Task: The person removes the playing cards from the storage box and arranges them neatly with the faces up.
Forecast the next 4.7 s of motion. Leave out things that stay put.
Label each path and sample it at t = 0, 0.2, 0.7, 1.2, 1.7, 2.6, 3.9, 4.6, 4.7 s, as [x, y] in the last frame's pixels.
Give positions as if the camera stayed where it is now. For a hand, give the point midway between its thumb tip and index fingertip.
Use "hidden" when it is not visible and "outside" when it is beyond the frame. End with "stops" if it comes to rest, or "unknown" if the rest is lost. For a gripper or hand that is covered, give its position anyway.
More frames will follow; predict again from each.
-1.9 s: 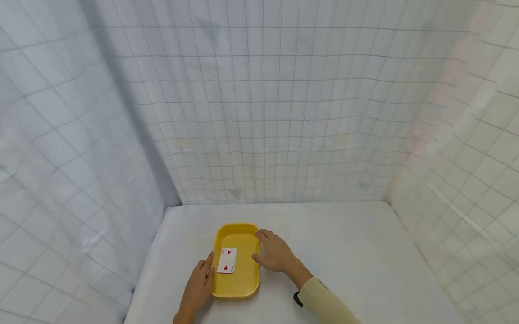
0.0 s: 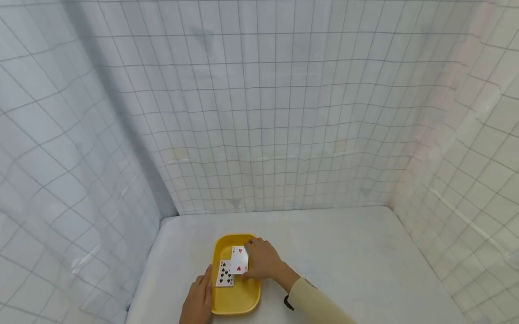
two of hearts playing card: [239, 260] [258, 254] [282, 262] [282, 267] stops
nine of spades playing card: [225, 274] [225, 274] [225, 274] [225, 274] [225, 274] [225, 274] [226, 273] [246, 253] [253, 249]
right hand: [236, 261] [253, 255] [276, 262] [277, 267] [275, 254] [225, 258] [220, 275] [242, 253] [247, 251]

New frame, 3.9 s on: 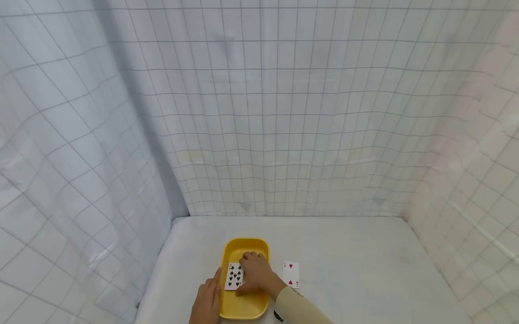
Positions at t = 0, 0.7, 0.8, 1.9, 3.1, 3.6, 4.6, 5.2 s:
nine of spades playing card: [234, 276] [256, 257] [263, 254] [316, 274] stops
right hand: [229, 277] [251, 257] [257, 255] [310, 274] [292, 251] [257, 250] [225, 272] [225, 277]

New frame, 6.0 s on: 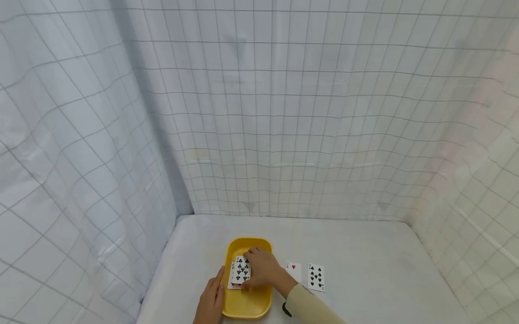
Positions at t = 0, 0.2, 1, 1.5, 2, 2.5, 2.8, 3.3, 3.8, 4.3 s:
nine of clubs playing card: [241, 270] [253, 263] [332, 259] [340, 276] stops
right hand: [234, 270] [245, 263] [322, 259] [330, 275] [327, 276] [324, 263] [310, 252] [271, 244] [242, 259] [234, 274]

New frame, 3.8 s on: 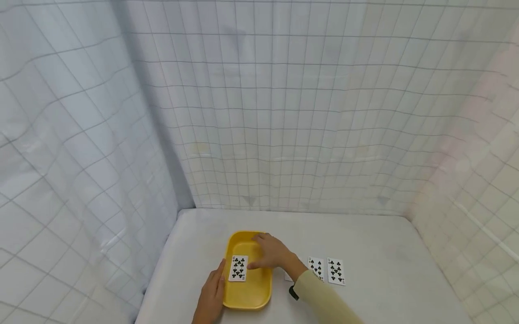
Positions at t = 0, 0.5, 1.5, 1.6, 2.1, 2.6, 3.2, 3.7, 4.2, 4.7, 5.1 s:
ten of clubs playing card: [238, 268] [238, 268] [245, 260] [249, 255] [298, 241] [340, 255] [357, 271] stops
right hand: [242, 252] [234, 266] [240, 260] [245, 256] [293, 242] [334, 256] [350, 273] [350, 271] [329, 247] [273, 241] [244, 247]

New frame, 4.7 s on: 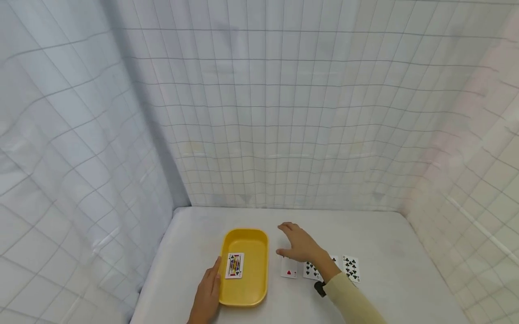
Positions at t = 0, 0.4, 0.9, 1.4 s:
right hand: [269, 239] [241, 245] [232, 262] [231, 267]

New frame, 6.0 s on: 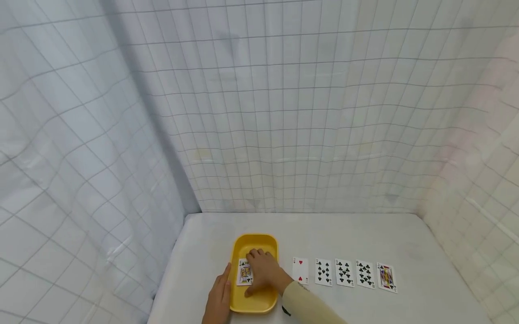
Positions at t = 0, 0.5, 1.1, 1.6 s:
king of clubs playing card: [245, 272] [244, 273] [251, 263] [282, 255]
right hand: [236, 273] [236, 274] [243, 263] [274, 255]

